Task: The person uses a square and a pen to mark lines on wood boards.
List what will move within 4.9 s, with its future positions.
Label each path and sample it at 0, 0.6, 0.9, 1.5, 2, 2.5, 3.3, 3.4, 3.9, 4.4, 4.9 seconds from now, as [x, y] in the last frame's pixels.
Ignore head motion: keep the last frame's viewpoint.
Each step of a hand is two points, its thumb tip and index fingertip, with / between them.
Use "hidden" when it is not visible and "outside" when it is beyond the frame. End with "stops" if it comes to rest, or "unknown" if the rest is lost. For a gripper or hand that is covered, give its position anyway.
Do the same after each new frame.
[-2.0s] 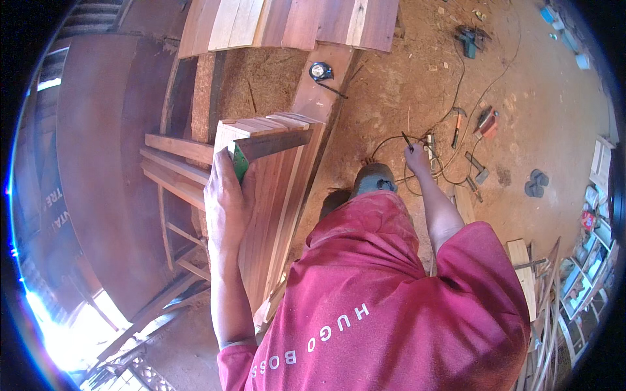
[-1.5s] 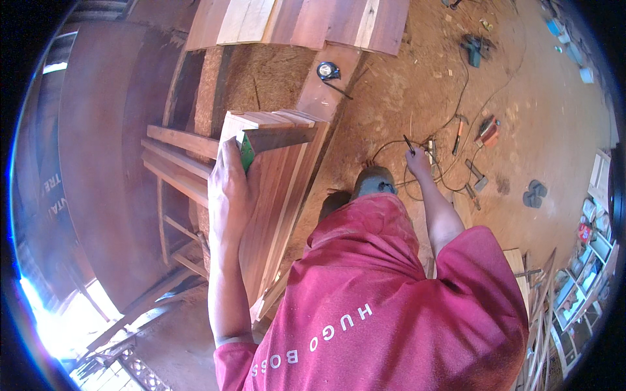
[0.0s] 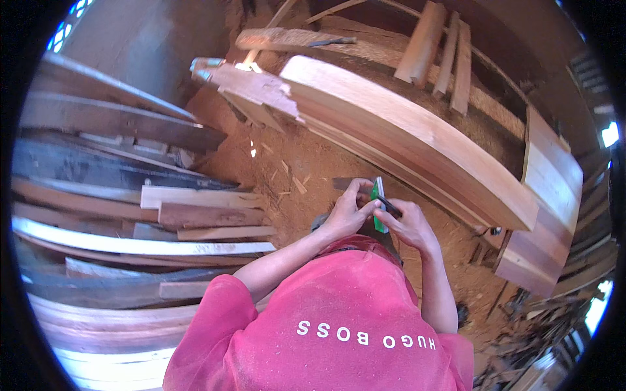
try square with green handle: [376, 193] [327, 84] [320, 81] [324, 81] [323, 81] [321, 81] [321, 83] [318, 83] [346, 160] [442, 233] [522, 216]
black pen: [389, 206] [345, 78] [334, 70] [339, 75] [337, 72] [335, 73] [335, 77] [332, 78] [341, 168] [455, 256] [494, 280]
left hand: [374, 201]/[372, 187] [330, 181]/[328, 173] [312, 188]/[314, 185] [311, 192]/[313, 191] [313, 195]/[314, 192] [311, 195]/[313, 194] [312, 197]/[314, 196] [311, 198]/[312, 197] [327, 179]/[347, 190] [438, 241]/[433, 231] [516, 218]/[518, 206]
right hand: [381, 214]/[386, 207] [350, 92]/[345, 81] [337, 83]/[334, 71] [341, 86]/[340, 72] [339, 85]/[337, 72] [339, 85]/[337, 71] [340, 85]/[337, 73] [337, 85]/[335, 74] [353, 181]/[363, 170] [441, 257]/[437, 252] [496, 266]/[490, 264]

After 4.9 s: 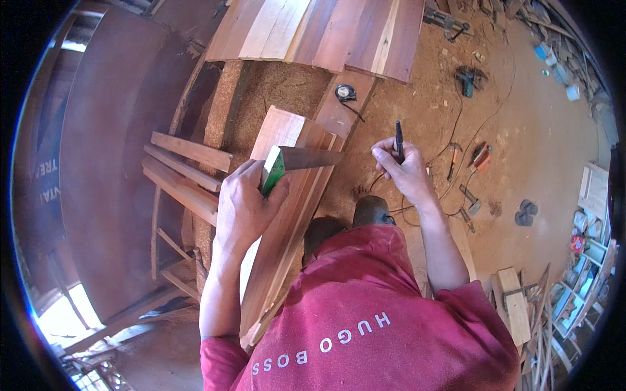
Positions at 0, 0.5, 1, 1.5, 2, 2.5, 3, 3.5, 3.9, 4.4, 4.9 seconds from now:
try square with green handle: [283, 161] [292, 144] stops
black pen: [399, 141] [400, 140] [389, 135] [387, 135] [385, 134] [398, 131] [387, 139] [362, 153] [361, 153] stops
left hand: [285, 180]/[269, 180] [292, 158]/[276, 151] stops
right hand: [375, 149]/[376, 152] [378, 143]/[377, 149] [368, 139]/[366, 144] [366, 137]/[366, 143] [365, 135]/[366, 140] [388, 119]/[369, 126] [381, 125]/[363, 131] [346, 144]/[345, 144] [346, 144]/[344, 145] [344, 143]/[341, 147] [339, 144]/[336, 146]

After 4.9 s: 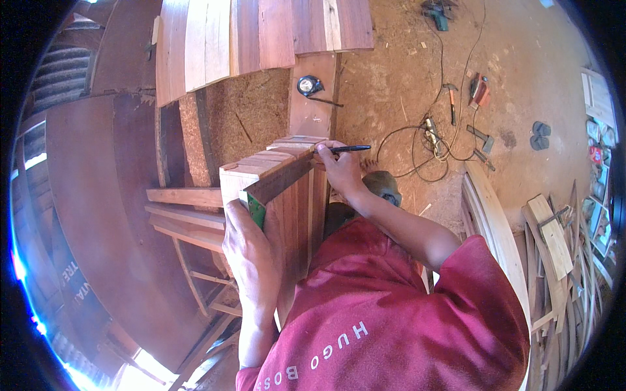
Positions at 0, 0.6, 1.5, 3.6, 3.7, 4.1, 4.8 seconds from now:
try square with green handle: [259, 195] [256, 196] [262, 194] [261, 215] stops
black pen: [342, 149] [327, 161] [335, 125] [286, 142] [290, 140] [349, 133] [357, 134]
left hand: [268, 210]/[244, 211] [265, 210]/[242, 211] [268, 210]/[245, 212] [270, 227]/[249, 231] stops
right hand: [320, 148]/[318, 148] [301, 157]/[298, 157] [283, 119]/[268, 106] [251, 166]/[246, 153] [255, 159]/[248, 147] [317, 125]/[304, 118] [330, 125]/[318, 117]

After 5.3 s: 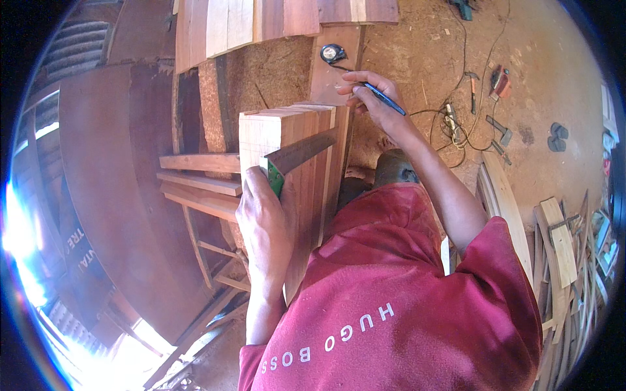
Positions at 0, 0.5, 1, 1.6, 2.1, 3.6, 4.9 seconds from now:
black pen: [380, 97] [370, 125] [367, 129] [366, 129] [358, 135] [308, 119] [309, 117]
right hand: [354, 86]/[344, 78] [351, 121]/[347, 118] [350, 123]/[346, 121] [349, 124]/[345, 121] [334, 131]/[326, 129] [269, 127]/[266, 109] [270, 127]/[267, 111]

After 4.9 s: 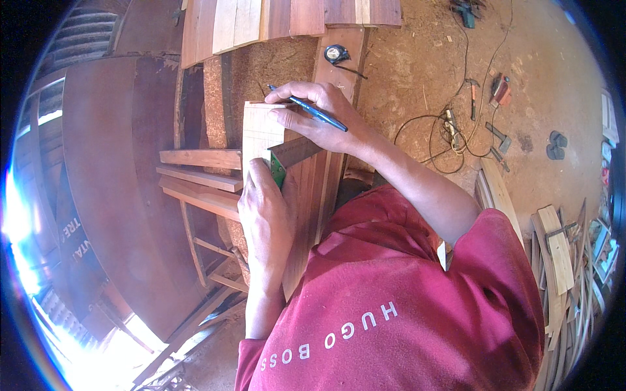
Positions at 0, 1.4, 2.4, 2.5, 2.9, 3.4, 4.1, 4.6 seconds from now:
try square with green handle: [282, 159] [283, 160] [282, 159] [281, 160] [283, 159] [282, 159] [303, 196] [339, 276]
black pen: [312, 109] [374, 130] [366, 132] [364, 133] [359, 138] [351, 148] [407, 109] [330, 233]
left hand: [286, 176]/[268, 175] [287, 175]/[269, 177] [288, 172]/[265, 174] [288, 172]/[264, 174] [288, 172]/[265, 173] [288, 172]/[266, 174] [310, 213]/[292, 204] [341, 276]/[342, 269]
right hand: [274, 117]/[272, 102] [360, 122]/[354, 121] [352, 124]/[346, 125] [350, 125]/[344, 125] [338, 130]/[330, 129] [316, 144]/[303, 140] [381, 87]/[357, 84] [310, 238]/[308, 227]

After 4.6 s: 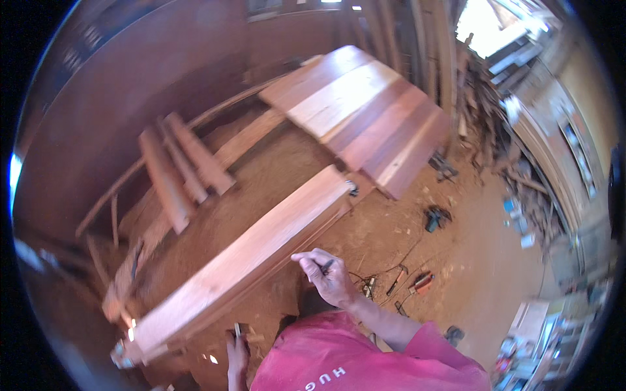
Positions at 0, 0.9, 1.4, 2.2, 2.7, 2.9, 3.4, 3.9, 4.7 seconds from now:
try square with green handle: [240, 330] [164, 337] [163, 325] [165, 326] [163, 330] [163, 330] [164, 324] stops
black pen: [324, 267] [158, 327] [152, 312] stops
left hand: [242, 331]/[245, 326] [192, 327]/[176, 345] [181, 305]/[174, 333] [179, 307]/[175, 332] unknown
right hand: [310, 261]/[305, 256] [168, 336]/[162, 331] [163, 323]/[159, 318] [166, 327]/[160, 325] [165, 327]/[160, 323] stops

